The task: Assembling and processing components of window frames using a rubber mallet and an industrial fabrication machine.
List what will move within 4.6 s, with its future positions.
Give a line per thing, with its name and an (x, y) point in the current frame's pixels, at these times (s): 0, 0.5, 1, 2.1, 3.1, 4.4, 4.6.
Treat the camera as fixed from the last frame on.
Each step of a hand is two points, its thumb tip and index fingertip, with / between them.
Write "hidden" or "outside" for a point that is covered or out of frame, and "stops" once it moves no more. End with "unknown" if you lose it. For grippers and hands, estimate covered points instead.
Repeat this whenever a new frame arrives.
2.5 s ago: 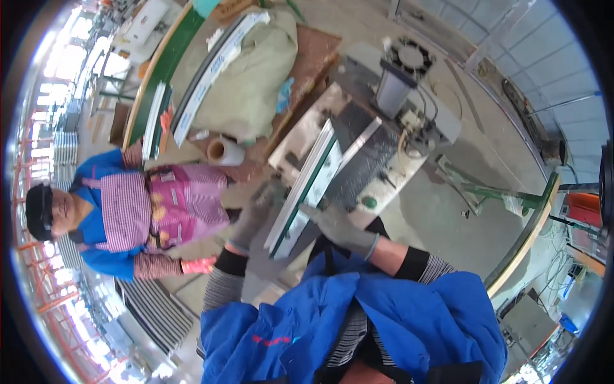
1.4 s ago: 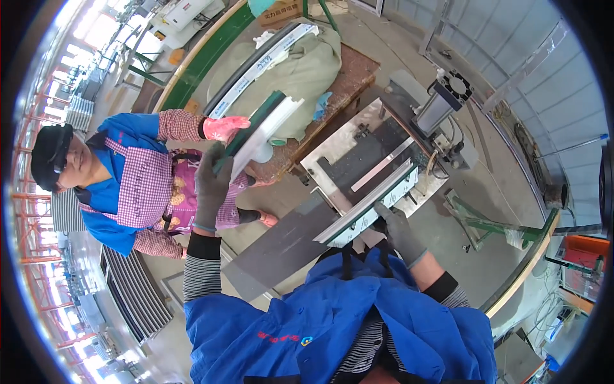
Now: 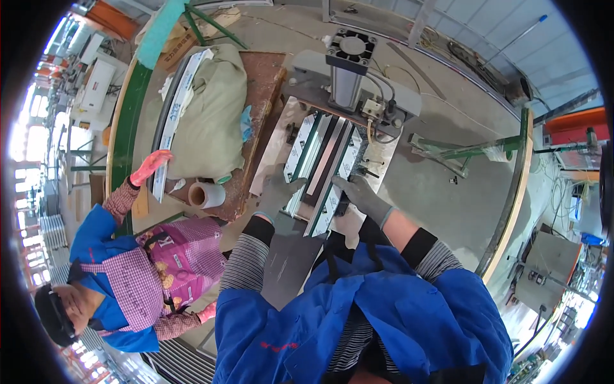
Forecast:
short green and white frame profile: (337, 178) (341, 161) (345, 153) (342, 156) (344, 155) (348, 150) (348, 150)
short green and white frame profile: (304, 161) (310, 146) (314, 141) (314, 145) (315, 136) stops
left hand: (304, 182)/(287, 167) (307, 162)/(298, 139) (303, 163)/(297, 138) (306, 160)/(299, 136) (330, 187)/(301, 146) (338, 183)/(305, 143) (339, 183)/(306, 142)
right hand: (334, 178)/(335, 185) (336, 165)/(345, 160) (328, 171)/(343, 158) (330, 171)/(343, 159) (336, 174)/(342, 163) (386, 107)/(386, 97) (384, 108)/(385, 102)

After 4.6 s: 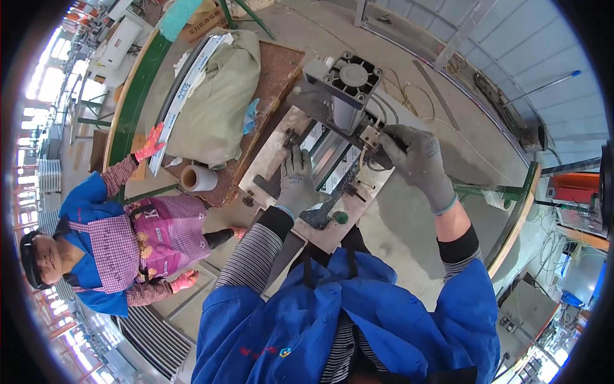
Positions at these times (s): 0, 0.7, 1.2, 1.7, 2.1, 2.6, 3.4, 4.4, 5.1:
right hand: (383, 140)/(387, 132) (388, 141)/(388, 135) (391, 189)/(390, 183) (344, 218)/(351, 215) (341, 217)/(349, 214) (344, 218)/(352, 219) (340, 218)/(347, 212) (346, 223)/(355, 219) (387, 143)/(390, 129)

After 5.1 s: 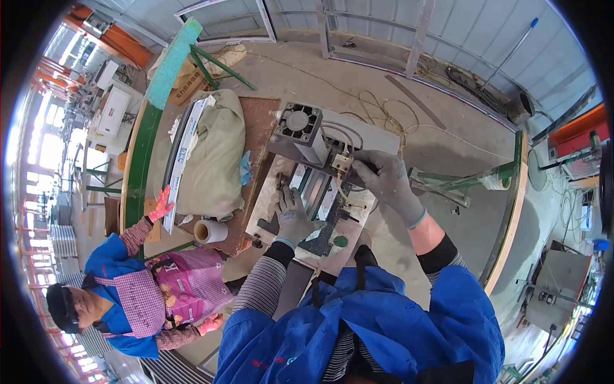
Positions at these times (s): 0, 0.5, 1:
short green and white frame profile: (328, 198) (324, 207) (324, 234)
short green and white frame profile: (298, 182) (298, 186) (281, 235)
left hand: (323, 224)/(291, 189) (312, 205)/(288, 182) (281, 266)/(268, 257)
right hand: (353, 165)/(355, 152) (329, 226)/(332, 218) (315, 252)/(315, 248)

